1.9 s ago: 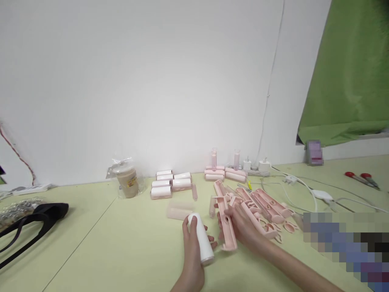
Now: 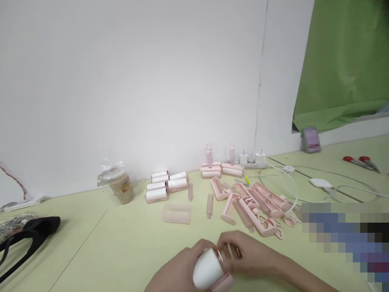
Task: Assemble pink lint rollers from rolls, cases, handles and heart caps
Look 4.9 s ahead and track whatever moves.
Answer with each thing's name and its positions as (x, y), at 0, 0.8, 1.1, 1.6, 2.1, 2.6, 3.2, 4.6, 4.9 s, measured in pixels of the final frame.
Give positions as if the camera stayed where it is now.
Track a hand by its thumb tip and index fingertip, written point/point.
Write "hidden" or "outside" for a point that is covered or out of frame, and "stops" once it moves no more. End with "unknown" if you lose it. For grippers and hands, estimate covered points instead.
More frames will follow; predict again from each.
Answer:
white lint roll: (207, 269) (195, 240) (199, 223) (207, 226) (216, 251) (221, 257) (221, 258) stops
pink roller case: (222, 277) (203, 236) (206, 217) (211, 214) (218, 240) (219, 245) (217, 246) (219, 246) (223, 249)
translucent roller cover: (177, 213) (177, 213) (177, 213) (199, 242) (222, 260) (223, 262) stops
translucent pink handle: (210, 204) (210, 204) (210, 204) (210, 204) (210, 204) (208, 210) (218, 231) (216, 229) (216, 229)
left hand: (215, 290)/(211, 253) (193, 225)/(189, 214) (180, 218)/(169, 201) (195, 253)/(191, 227) (216, 267)/(205, 238) (217, 267)/(207, 232) (212, 251)/(209, 240) (211, 248)/(201, 218) (228, 222)/(226, 213)
right hand: (222, 260)/(221, 255) (210, 232)/(204, 232) (208, 228)/(204, 218) (219, 228)/(212, 209) (227, 250)/(215, 237) (200, 199)/(203, 194) (217, 233)/(211, 213) (251, 201)/(251, 209) (277, 233)/(281, 233)

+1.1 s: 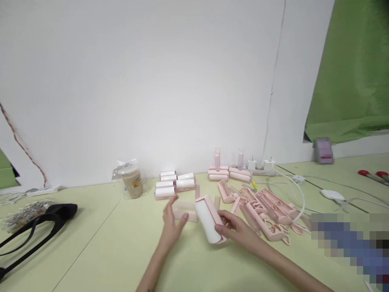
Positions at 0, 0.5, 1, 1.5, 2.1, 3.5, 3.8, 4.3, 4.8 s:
white lint roll: (208, 221) (216, 225) (224, 251) (228, 257) stops
pink roller case: (215, 217) (220, 214) (225, 240) (227, 245) (226, 246) (226, 245) (231, 245) stops
translucent roller cover: (184, 211) (206, 241) (228, 261) (230, 263) stops
translucent pink handle: (217, 203) (217, 203) (217, 203) (216, 211) (227, 230) (224, 229) (225, 227) stops
pink heart cap: hidden hidden hidden hidden hidden hidden hidden (281, 218) (225, 202)
left hand: (189, 215)/(179, 199) (202, 249)/(199, 226) (223, 265)/(212, 237) (224, 264)/(215, 232) (220, 249)/(217, 239) (219, 246)/(209, 217) (237, 221)/(236, 213) (232, 224)/(234, 225) (233, 224)/(235, 226)
right hand: (216, 227)/(212, 218) (228, 226)/(221, 209) (235, 248)/(223, 236) (208, 200)/(211, 196) (226, 230)/(220, 212) (260, 204)/(260, 212) (285, 239)/(289, 240) (276, 218)/(274, 214) (225, 210)/(217, 193)

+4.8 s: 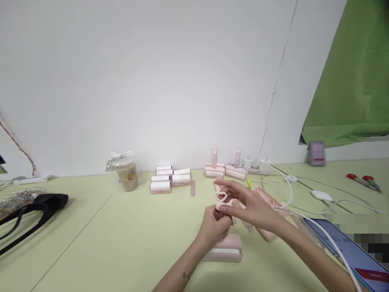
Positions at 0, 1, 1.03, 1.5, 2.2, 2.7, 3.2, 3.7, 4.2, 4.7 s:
white lint roll: (222, 253) (225, 250) (225, 250) (228, 254) (229, 258) (216, 240) (191, 163) (197, 169) stops
pink roller case: (226, 242) (226, 243) (226, 242) (228, 244) (225, 249) (215, 228) (193, 159) (194, 168) (194, 168) (191, 166)
translucent roller cover: (222, 258) (227, 254) (228, 253) (231, 259) (232, 264) (218, 248) (191, 166) hidden hidden hidden
translucent pink handle: (219, 221) (221, 221) (221, 221) (223, 224) (222, 227) (219, 211) (197, 150) hidden hidden hidden
pink heart cap: (221, 198) (221, 204) (221, 204) (222, 204) (221, 208) (223, 187) (199, 144) hidden hidden hidden
left hand: (227, 220)/(229, 222) (225, 205)/(221, 227) (225, 205)/(221, 228) (213, 206)/(221, 227) (216, 205)/(222, 221) (196, 192)/(206, 196) (175, 207)/(175, 212) (166, 209)/(158, 203) (167, 190)/(145, 189) (169, 190)/(147, 191)
right hand: (221, 206)/(214, 189) (224, 215)/(218, 206) (224, 215)/(218, 206) (212, 205)/(202, 213) (212, 208)/(205, 207) (215, 202)/(211, 199) (196, 145)/(196, 141) (194, 158)/(195, 152) (205, 197)/(197, 184) (191, 173)/(190, 170)

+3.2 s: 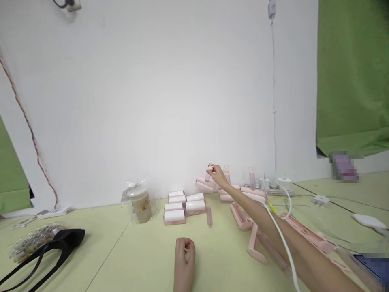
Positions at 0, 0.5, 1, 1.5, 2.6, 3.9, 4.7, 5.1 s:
white lint roll: (205, 188) (211, 195) stops
pink roller case: (206, 182) (208, 192) (208, 192) (204, 191) (211, 190) stops
translucent roller cover: (204, 191) hidden hidden hidden (212, 197) stops
white lint roll: (174, 216) (174, 216) (174, 216) (175, 215) (193, 228) outside outside outside
translucent roller cover: (175, 221) (175, 221) (175, 221) (176, 221) (190, 234) (218, 242) stops
left hand: (194, 242)/(194, 248) (183, 243)/(174, 237) (183, 219)/(160, 219) (184, 220)/(162, 221) (194, 237)/(176, 220) (238, 267)/(231, 256) (263, 288)/(251, 271) (244, 270)/(242, 267)
right hand: (207, 168)/(207, 164) (207, 182)/(207, 176) (224, 228)/(214, 213) (205, 198)/(204, 195) (254, 278)/(240, 255) (265, 254)/(252, 270) (263, 278)/(254, 275) (268, 265)/(259, 262)

